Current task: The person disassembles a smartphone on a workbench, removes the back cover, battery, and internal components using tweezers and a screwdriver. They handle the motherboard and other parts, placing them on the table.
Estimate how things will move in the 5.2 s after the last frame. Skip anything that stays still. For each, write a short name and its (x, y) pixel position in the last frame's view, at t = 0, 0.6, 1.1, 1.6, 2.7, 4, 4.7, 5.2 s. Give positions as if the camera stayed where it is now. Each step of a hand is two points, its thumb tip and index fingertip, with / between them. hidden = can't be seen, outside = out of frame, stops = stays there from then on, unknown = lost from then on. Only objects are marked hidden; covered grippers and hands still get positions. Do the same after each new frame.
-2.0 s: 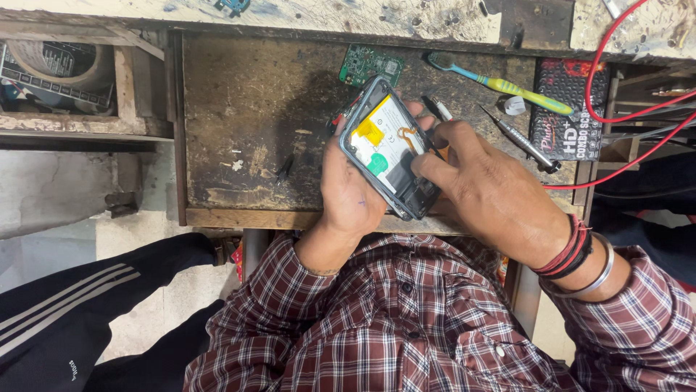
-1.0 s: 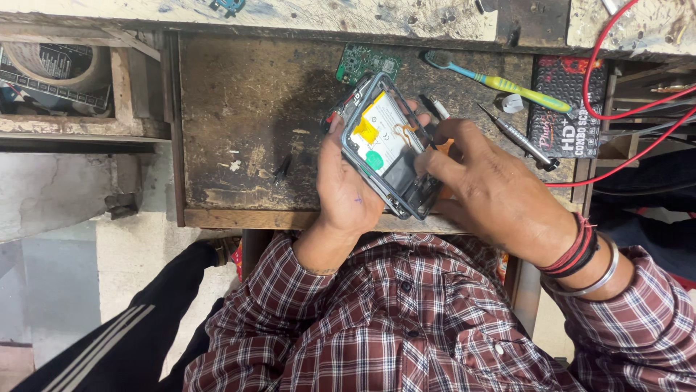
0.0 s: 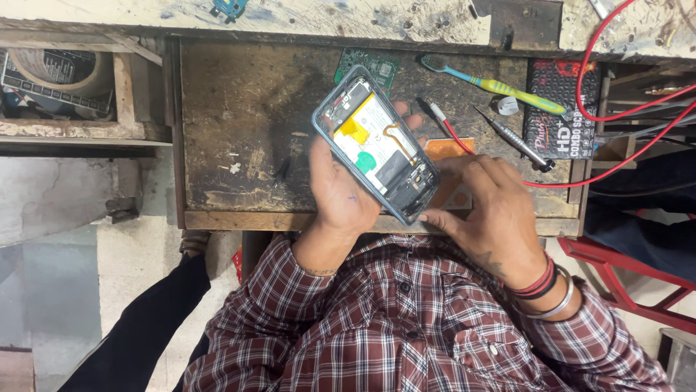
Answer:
opened smartphone with battery: (376, 146) (376, 149) (374, 146) (380, 153) (374, 157) (373, 153) (366, 155) (363, 151)
gray phone rim frame: (375, 145) (377, 149) (376, 147) (382, 156) (393, 158) (386, 146) (371, 147) (360, 142)
black motherboard cover plate: (403, 183) (403, 185) (403, 191) (406, 192) (401, 208) (402, 202) (409, 202) (472, 161)
left hand: (320, 126)/(380, 95) (316, 125)/(378, 96) (306, 120)/(382, 91) (328, 119)/(390, 98) (311, 128)/(376, 101) (313, 129)/(380, 104) (297, 129)/(363, 97) (292, 135)/(352, 95)
right hand: (426, 217)/(443, 168) (426, 217)/(434, 163) (427, 219)/(430, 166) (438, 212)/(437, 173) (422, 220)/(425, 178) (413, 186)/(431, 171) (431, 215)/(445, 177) (497, 178)/(515, 160)

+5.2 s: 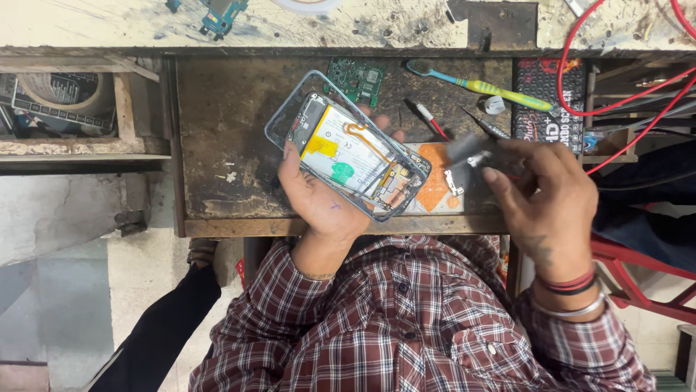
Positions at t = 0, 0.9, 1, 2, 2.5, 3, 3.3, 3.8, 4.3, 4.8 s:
opened smartphone with battery: (355, 156) (358, 157) (357, 156) (370, 159) (447, 176) (426, 167) (429, 169) (430, 171) stops
gray phone rim frame: (344, 146) (376, 177) (386, 183) (422, 105) stops
left hand: (285, 143)/(341, 102) (278, 149)/(355, 106) (275, 145)/(354, 106) (258, 167)/(339, 102) (408, 200)/(444, 197) (420, 191)/(433, 167) (424, 195)/(433, 166) (426, 194)/(435, 165) (427, 201)/(434, 174) (425, 201)/(433, 172)
right hand: (489, 176)/(506, 158) (462, 204)/(454, 188) (468, 208)/(460, 193) (429, 204)/(422, 186) (511, 119)/(495, 104) (460, 155)/(467, 141) (460, 149)/(476, 141) (455, 146)/(463, 134) (461, 150)/(467, 143) (456, 148)/(465, 142)

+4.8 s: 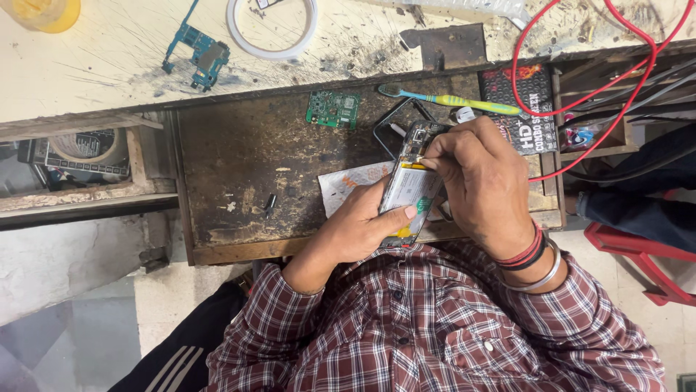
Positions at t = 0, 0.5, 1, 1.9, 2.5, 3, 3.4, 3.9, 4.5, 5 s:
right hand: (432, 158)/(437, 151) (432, 154)/(440, 145) (433, 159)/(437, 151) (430, 161)/(440, 152) (432, 165)/(441, 152) (438, 173)/(443, 159) (493, 126)/(499, 121) (476, 68)/(492, 56) (486, 73)/(493, 61) (437, 169)/(440, 157)

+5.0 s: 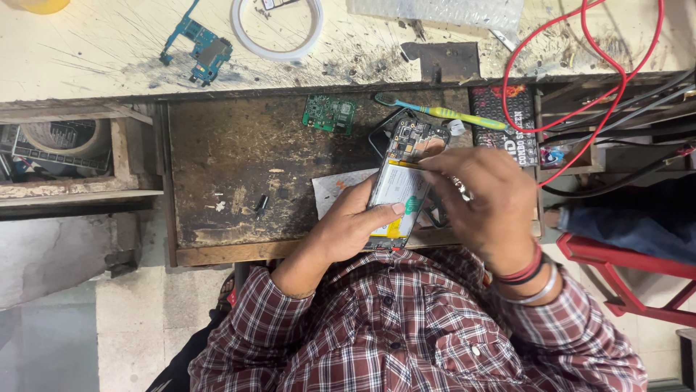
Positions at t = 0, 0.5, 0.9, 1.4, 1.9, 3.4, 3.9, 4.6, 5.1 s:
opened smartphone with battery: (405, 186) (401, 184) (402, 184) (401, 183) (399, 179) (398, 181) (397, 176) (397, 178) (400, 172)
right hand: (430, 175)/(433, 163) (412, 172)/(415, 156) (411, 173)/(417, 155) (412, 173)/(415, 157) (408, 179)/(411, 155) (442, 183)/(431, 160) (435, 215)/(422, 172) (450, 192)/(438, 161) (441, 208)/(426, 169)

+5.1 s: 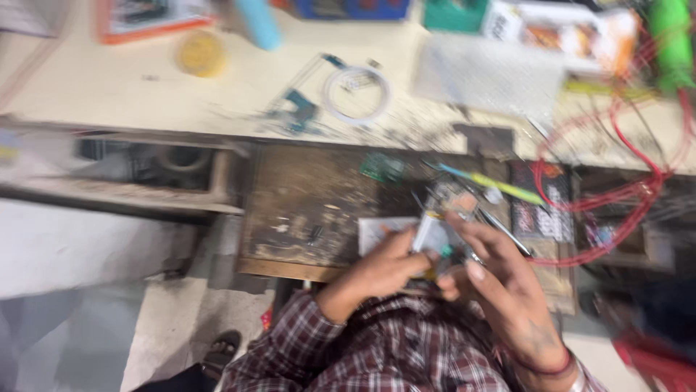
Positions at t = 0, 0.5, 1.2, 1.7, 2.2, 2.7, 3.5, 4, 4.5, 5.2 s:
opened smartphone with battery: (440, 231) (442, 218) (440, 239) (437, 248) (448, 249) (442, 242) (448, 243) (459, 283) (451, 316) (446, 342)
left hand: (434, 252)/(444, 241) (436, 241)/(442, 218) (437, 256)/(446, 235) (432, 269)/(444, 252) (441, 267)/(453, 244) (438, 259)/(450, 238) (432, 270)/(449, 249) (438, 310)/(455, 290) (436, 346)/(454, 320) (435, 336)/(447, 334)
right hand: (475, 268)/(465, 231) (493, 217)/(470, 189) (477, 250)/(476, 235) (442, 251)/(447, 236) (457, 237)/(468, 224) (452, 236)/(460, 230) (463, 283)/(451, 264) (469, 325)/(459, 311) (466, 346)/(454, 336) (464, 367)/(450, 354)

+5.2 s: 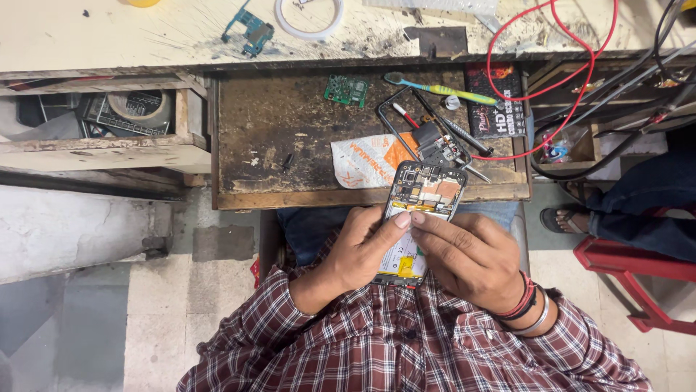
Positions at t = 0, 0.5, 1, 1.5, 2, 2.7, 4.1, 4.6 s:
opened smartphone with battery: (416, 223) (418, 229) (419, 230) (395, 233) (382, 231) (402, 231) (405, 230) (405, 174)
metal tweezers: (475, 172) (475, 172) (475, 172) (475, 172) (475, 163) (585, 194) (465, 214) (463, 151)
left hand: (406, 218)/(418, 222) (406, 225)/(417, 228) (407, 226)/(417, 231) (383, 222)/(398, 225) (371, 220)/(387, 223) (390, 220)/(403, 222) (401, 214)/(405, 225) (403, 160)/(398, 179)
right hand: (433, 241)/(419, 227) (429, 245)/(419, 234) (428, 248)/(420, 237) (479, 204)/(485, 196) (487, 175)/(482, 164) (544, 224)/(550, 218) (429, 216)/(441, 209) (426, 157)/(442, 153)

